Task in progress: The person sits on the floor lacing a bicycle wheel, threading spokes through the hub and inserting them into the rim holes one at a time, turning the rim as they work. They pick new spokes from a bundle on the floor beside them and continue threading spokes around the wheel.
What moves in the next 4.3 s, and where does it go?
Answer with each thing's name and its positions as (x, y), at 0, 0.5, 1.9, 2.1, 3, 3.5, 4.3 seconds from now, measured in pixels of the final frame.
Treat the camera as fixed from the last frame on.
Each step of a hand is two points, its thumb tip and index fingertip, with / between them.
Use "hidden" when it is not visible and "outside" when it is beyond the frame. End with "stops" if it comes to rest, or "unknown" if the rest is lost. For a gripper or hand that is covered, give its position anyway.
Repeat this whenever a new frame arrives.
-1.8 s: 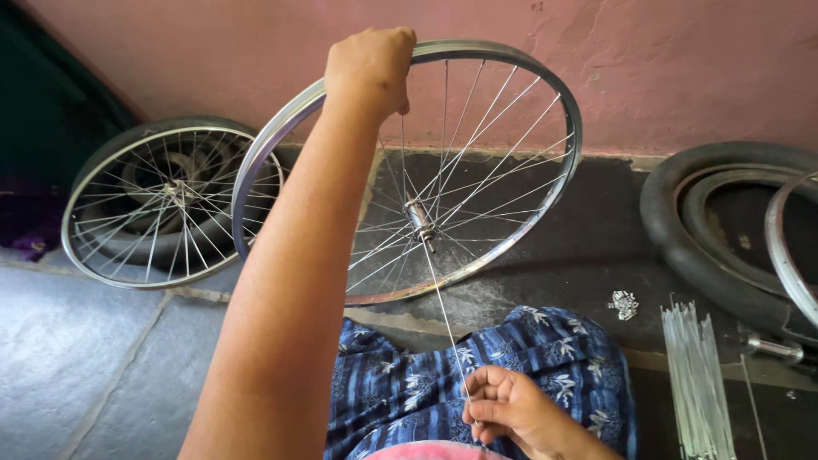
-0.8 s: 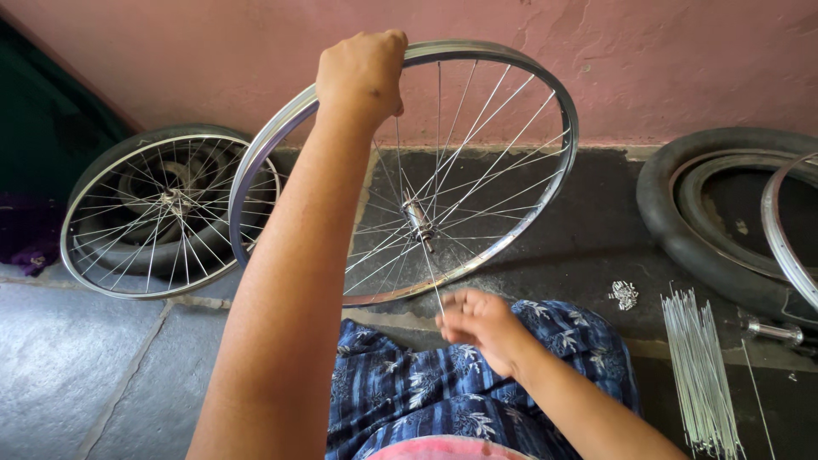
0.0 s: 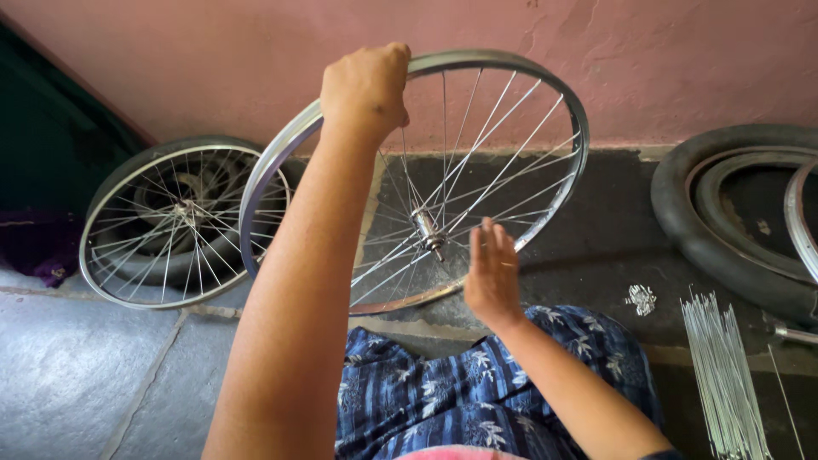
partly laced silver bicycle wheel: (423, 220) (422, 218) (421, 223) (421, 222) (421, 221) (424, 221) (404, 222)
thin metal spoke: hidden hidden (468, 309) (466, 323) (449, 286) (452, 286) hidden
left hand: (400, 119)/(395, 75) (397, 112)/(386, 75) (396, 116)/(388, 77) (397, 117)/(388, 77) (397, 114)/(390, 73) (400, 114)/(394, 75) (352, 122)/(330, 85)
right hand: (477, 264)/(477, 228) (729, 423)/(766, 436) (517, 411)/(513, 409) (506, 405)/(502, 405) (479, 344)/(474, 343) (480, 337)/(473, 335) (711, 391)/(741, 378)

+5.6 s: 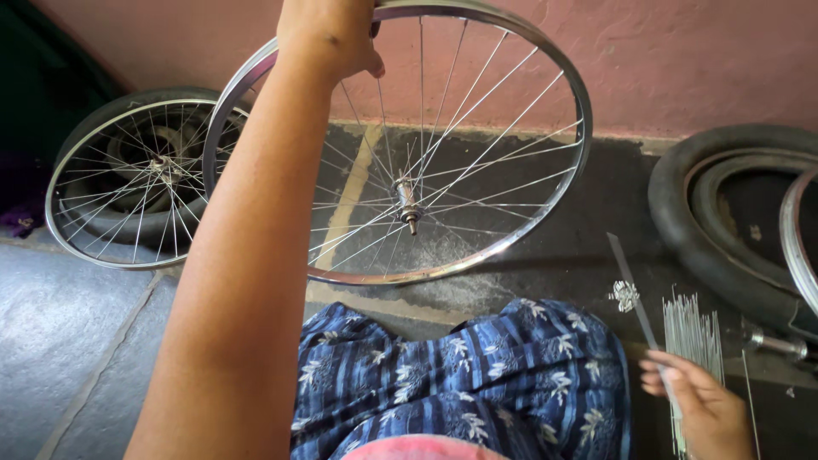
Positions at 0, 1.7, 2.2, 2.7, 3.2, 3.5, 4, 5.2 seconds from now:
partly laced silver bicycle wheel: (405, 194) hidden (421, 181) (420, 179) (417, 180) (416, 182) (417, 184) (427, 192)
thin metal spoke: (644, 323) (477, 233) (477, 236) (469, 238) (471, 242) (470, 241) (457, 233) hidden
right hand: (671, 373)/(655, 358) (495, 252)/(503, 244) (490, 254)/(497, 244) (485, 256)/(490, 247) (486, 257)/(492, 251) (484, 258)/(491, 251) (472, 255)/(477, 246) (471, 230)/(463, 196)

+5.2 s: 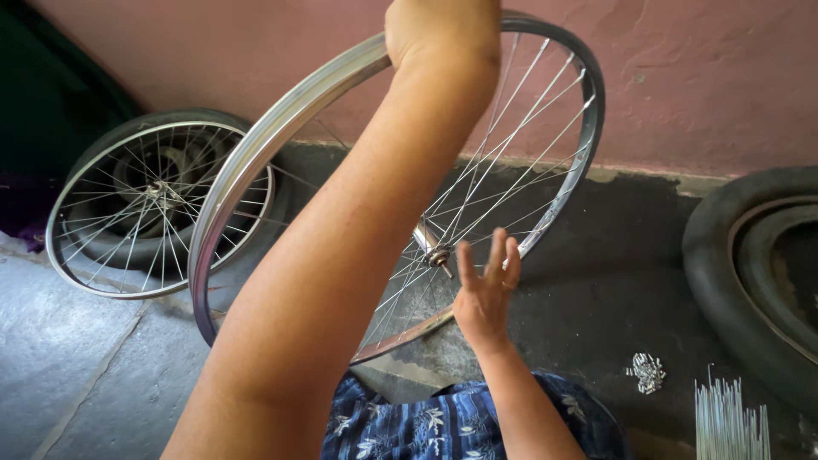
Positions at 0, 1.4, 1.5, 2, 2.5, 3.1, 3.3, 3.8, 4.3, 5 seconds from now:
partly laced silver bicycle wheel: (423, 234) (437, 233) (451, 243) (453, 225) (424, 240) (423, 242) (417, 246) stops
thin metal spoke: hidden hidden hidden hidden hidden (503, 354) (477, 357) (451, 323) (449, 321) (432, 288)
left hand: (466, 28)/(467, 24) (462, 88)/outside (394, 141)/(370, 53) (294, 198)/(278, 194) (427, 88)/(397, 35) (365, 135)/(392, 36) (353, 143)/(377, 45) stops
right hand: (475, 274)/(463, 240) outside unknown

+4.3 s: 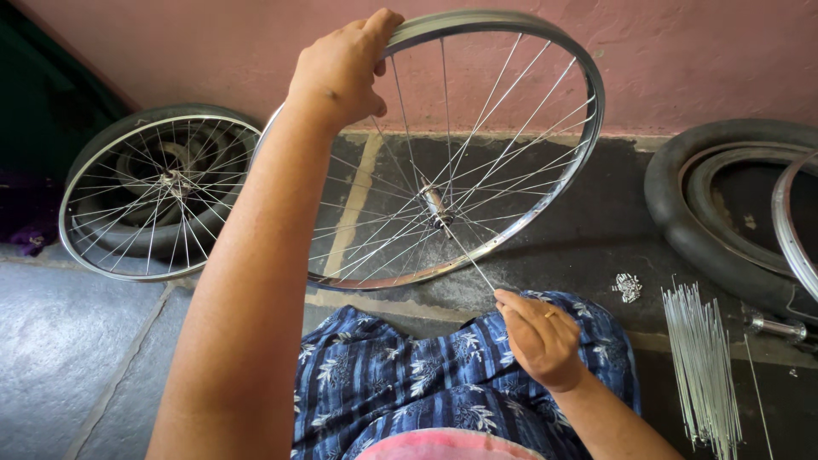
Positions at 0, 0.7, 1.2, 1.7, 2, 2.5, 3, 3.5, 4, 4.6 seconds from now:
thin metal spoke: (468, 256) (449, 233) hidden hidden hidden hidden hidden hidden hidden hidden
thin metal spoke: hidden hidden hidden hidden hidden (507, 278) (472, 250) (462, 242) (461, 242) (456, 237)
left hand: (377, 112)/(394, 28) (378, 113)/(395, 28) (380, 113)/(393, 27) (417, 97)/(420, 36) (411, 93)/(428, 9) (403, 103)/(412, 9) (400, 103)/(407, 18) (393, 95)/(406, 20) (392, 81)/(410, 18) (390, 77)/(408, 19)
right hand: (500, 306)/(504, 307) (466, 262)/(461, 249) (655, 352)/(669, 341) (718, 418)/(726, 429) (743, 410)/(746, 415) (574, 355)/(567, 326) (520, 316)/(516, 294) (504, 301)/(500, 281) (506, 301)/(501, 281) (496, 293)/(492, 271)

